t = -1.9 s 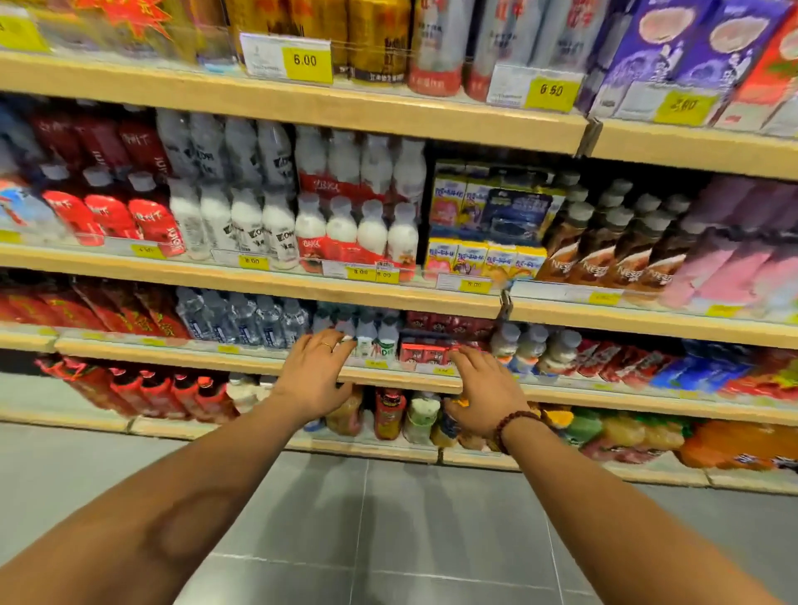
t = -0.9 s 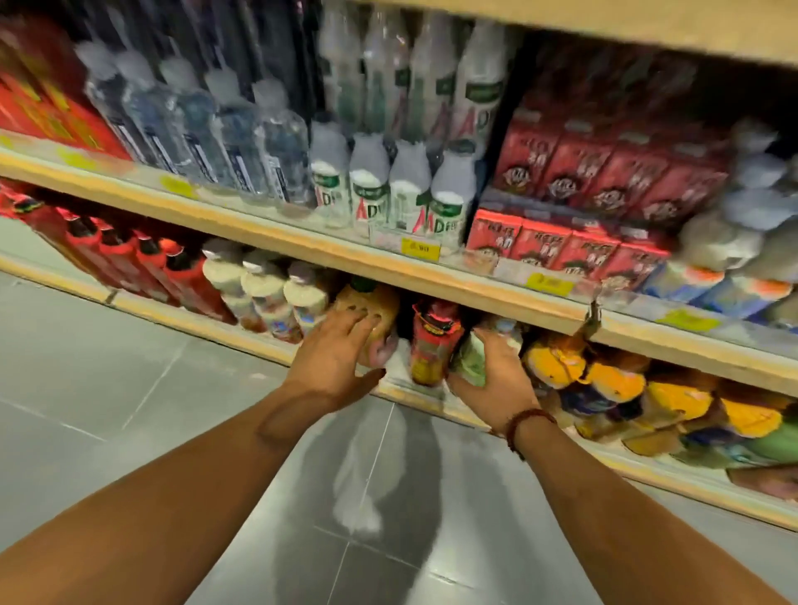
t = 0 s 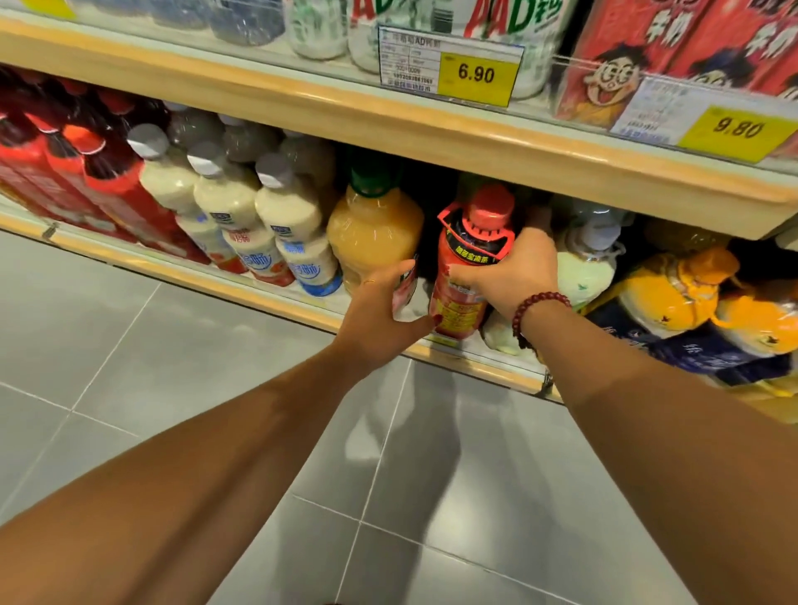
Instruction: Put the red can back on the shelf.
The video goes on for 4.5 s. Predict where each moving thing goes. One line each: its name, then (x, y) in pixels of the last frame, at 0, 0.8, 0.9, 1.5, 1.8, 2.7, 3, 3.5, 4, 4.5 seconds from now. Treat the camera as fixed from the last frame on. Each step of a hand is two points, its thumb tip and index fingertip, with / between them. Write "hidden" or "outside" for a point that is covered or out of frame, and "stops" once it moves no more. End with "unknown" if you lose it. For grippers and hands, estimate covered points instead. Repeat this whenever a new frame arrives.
red herbal tea bottle with red cap and handle: (468, 268) (390, 267) (345, 244) hidden hidden hidden hidden hidden hidden hidden
left hand: (437, 318)/(414, 261) (380, 343)/(358, 239) (339, 343)/(325, 243) unknown
right hand: (443, 268)/(479, 247) (344, 224)/(397, 113) (213, 79)/(333, 3) unknown

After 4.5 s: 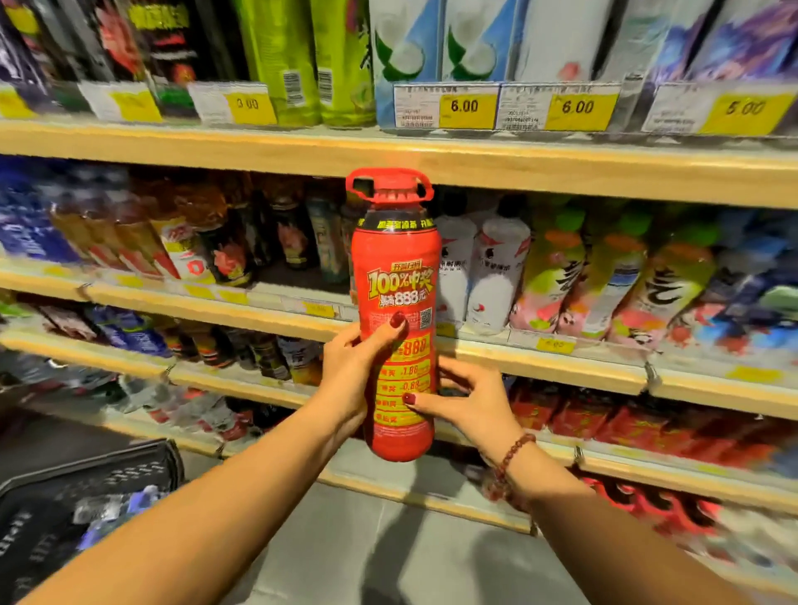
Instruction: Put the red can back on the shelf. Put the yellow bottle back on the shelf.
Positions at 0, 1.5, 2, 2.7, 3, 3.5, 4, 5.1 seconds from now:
red herbal tea bottle with red cap and handle: (398, 322) (460, 484) (462, 473) (473, 473) (467, 468) (470, 465) (467, 466) hidden
left hand: (408, 327)/(404, 322) (460, 501)/(459, 485) (465, 492)/(462, 471) (477, 490)/(471, 465) (469, 481)/(460, 457) (461, 470)/(460, 455) (462, 473)/(458, 454) outside
right hand: (407, 399)/(418, 355) (478, 493)/(488, 466) (457, 481)/(467, 454) (474, 477)/(487, 450) (467, 463)/(480, 445) (467, 455)/(483, 457) (472, 465)/(485, 448) outside

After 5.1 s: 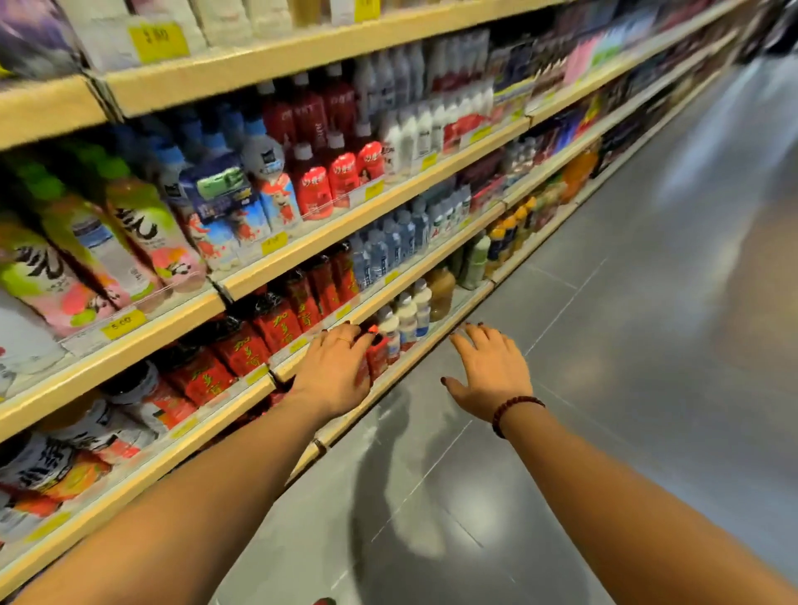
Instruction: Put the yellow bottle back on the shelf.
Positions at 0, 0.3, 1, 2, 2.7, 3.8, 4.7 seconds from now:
large yellow juice bottle with green cap and handle: (439, 292) (439, 292) (439, 292) (439, 292) (439, 292) (437, 287) (464, 282)
left hand: (371, 373)/(372, 329) (432, 327)/(435, 287) (502, 224)/(497, 197) (492, 216)/(476, 204) (480, 284)/(458, 279) (455, 294)/(435, 294) (475, 293)/(461, 290)
right hand: (438, 375)/(451, 333) (514, 333)/(527, 296) (577, 223)/(582, 197) (535, 189)/(521, 178) (483, 258)/(468, 249) (442, 282)/(435, 279) (478, 272)/(467, 260)

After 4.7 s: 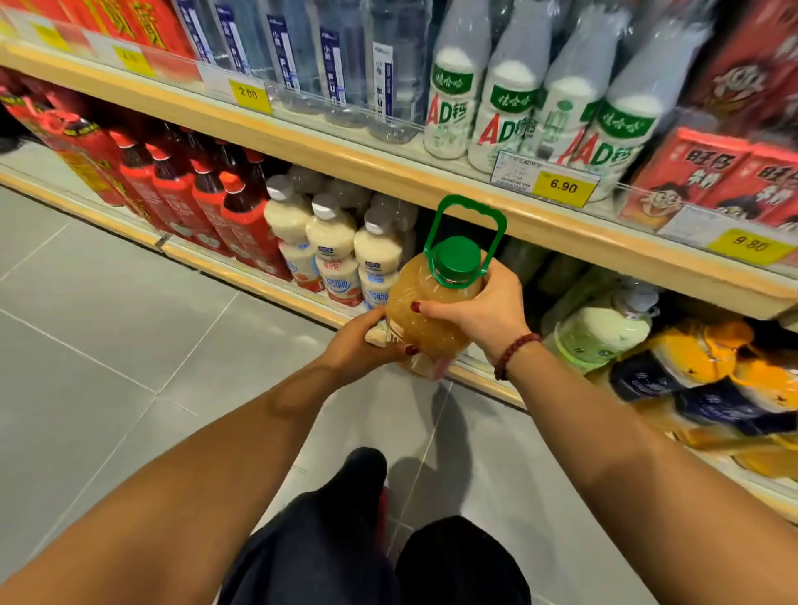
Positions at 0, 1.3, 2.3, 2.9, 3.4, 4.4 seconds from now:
large yellow juice bottle with green cap and handle: (434, 309) hidden hidden hidden hidden outside

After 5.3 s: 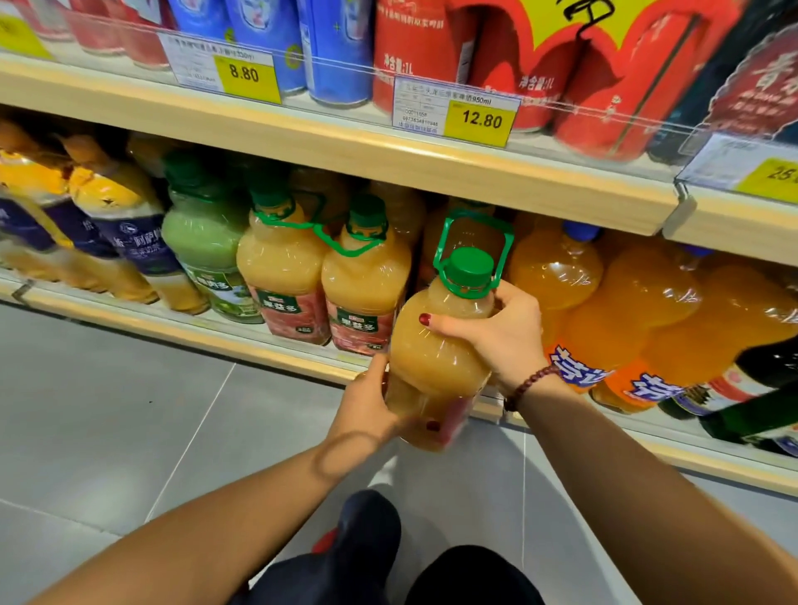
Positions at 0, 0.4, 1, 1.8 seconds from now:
large yellow juice bottle with green cap and handle: (443, 352) (444, 314) (444, 295) (443, 300)
left hand: (434, 409)/(408, 355) (441, 380)/(411, 328) (437, 345)/(402, 335) (438, 349)/(407, 339)
right hand: (421, 317)/(451, 288) (424, 280)/(458, 252) (428, 264)/(474, 267) (423, 282)/(461, 268)

